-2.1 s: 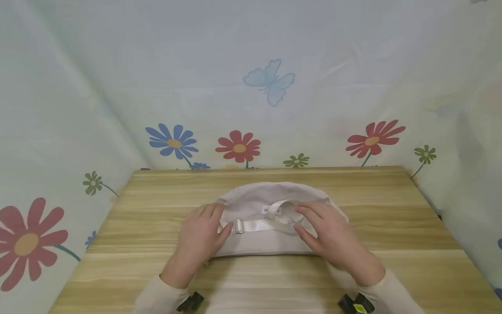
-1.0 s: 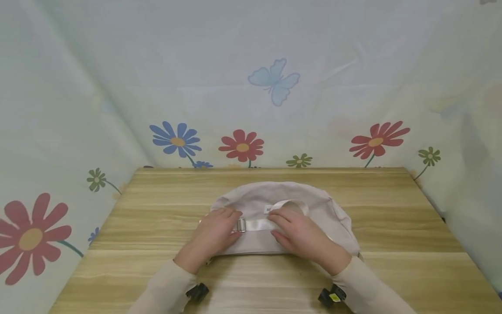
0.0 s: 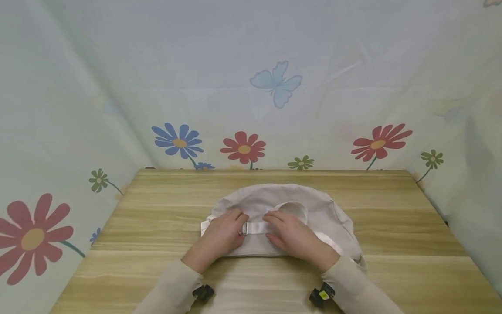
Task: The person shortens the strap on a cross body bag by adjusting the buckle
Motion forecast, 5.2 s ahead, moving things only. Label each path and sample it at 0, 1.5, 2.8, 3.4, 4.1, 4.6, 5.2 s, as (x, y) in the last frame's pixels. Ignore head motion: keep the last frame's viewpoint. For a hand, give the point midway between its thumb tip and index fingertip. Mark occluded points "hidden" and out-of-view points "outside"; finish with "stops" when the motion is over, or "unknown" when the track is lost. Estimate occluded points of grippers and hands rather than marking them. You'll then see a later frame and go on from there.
left hand: (240, 225) (250, 228) (256, 227) (258, 224) (258, 227) (259, 229) (253, 226)
right hand: (260, 224) (263, 226) (275, 226) (274, 227) (267, 230) (264, 230) (275, 229)

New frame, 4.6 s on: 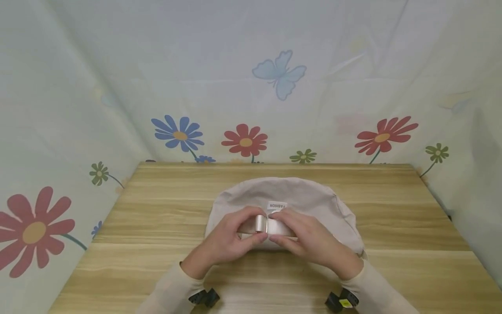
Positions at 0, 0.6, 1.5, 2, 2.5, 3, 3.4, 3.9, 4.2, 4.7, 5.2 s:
left hand: (261, 224) (255, 221) (260, 223) (262, 227) (265, 228) (260, 230) (260, 230) (260, 231) (261, 232) (261, 231) (253, 231)
right hand: (265, 225) (277, 224) (269, 226) (266, 228) (264, 229) (266, 228) (267, 228) (267, 228) (268, 230) stops

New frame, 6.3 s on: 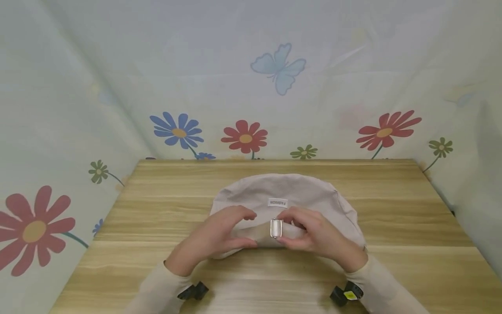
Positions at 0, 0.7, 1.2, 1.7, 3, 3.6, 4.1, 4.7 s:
left hand: (251, 229) (264, 228) (261, 225) (261, 223) (258, 221) stops

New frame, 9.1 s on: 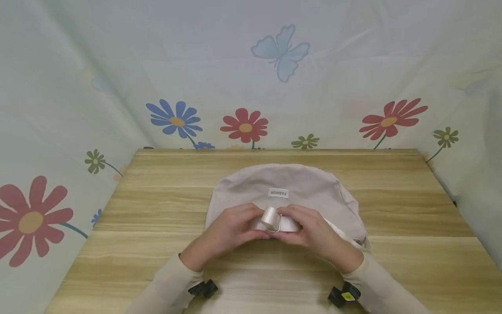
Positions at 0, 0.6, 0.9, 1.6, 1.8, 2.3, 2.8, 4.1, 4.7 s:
left hand: (265, 226) (264, 227) (259, 226) (236, 224) (228, 226) (265, 227) (273, 225) (267, 221) (267, 219)
right hand: (267, 222) (272, 224) (275, 222) (278, 221) (278, 222) (275, 222) (273, 218) (284, 222) (278, 223)

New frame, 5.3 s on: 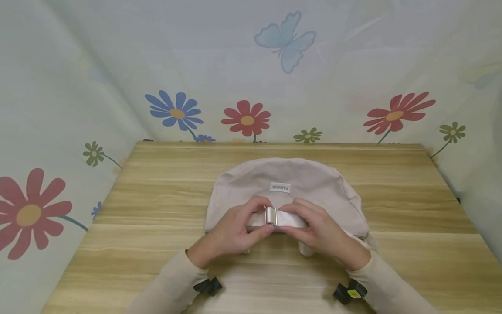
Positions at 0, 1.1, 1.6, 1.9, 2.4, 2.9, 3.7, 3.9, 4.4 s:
left hand: (267, 216) (262, 214) (264, 215) (269, 215) (259, 207) (256, 202) (261, 201) stops
right hand: (273, 219) (280, 218) (274, 218) (270, 219) (287, 213) (292, 209) (279, 210) stops

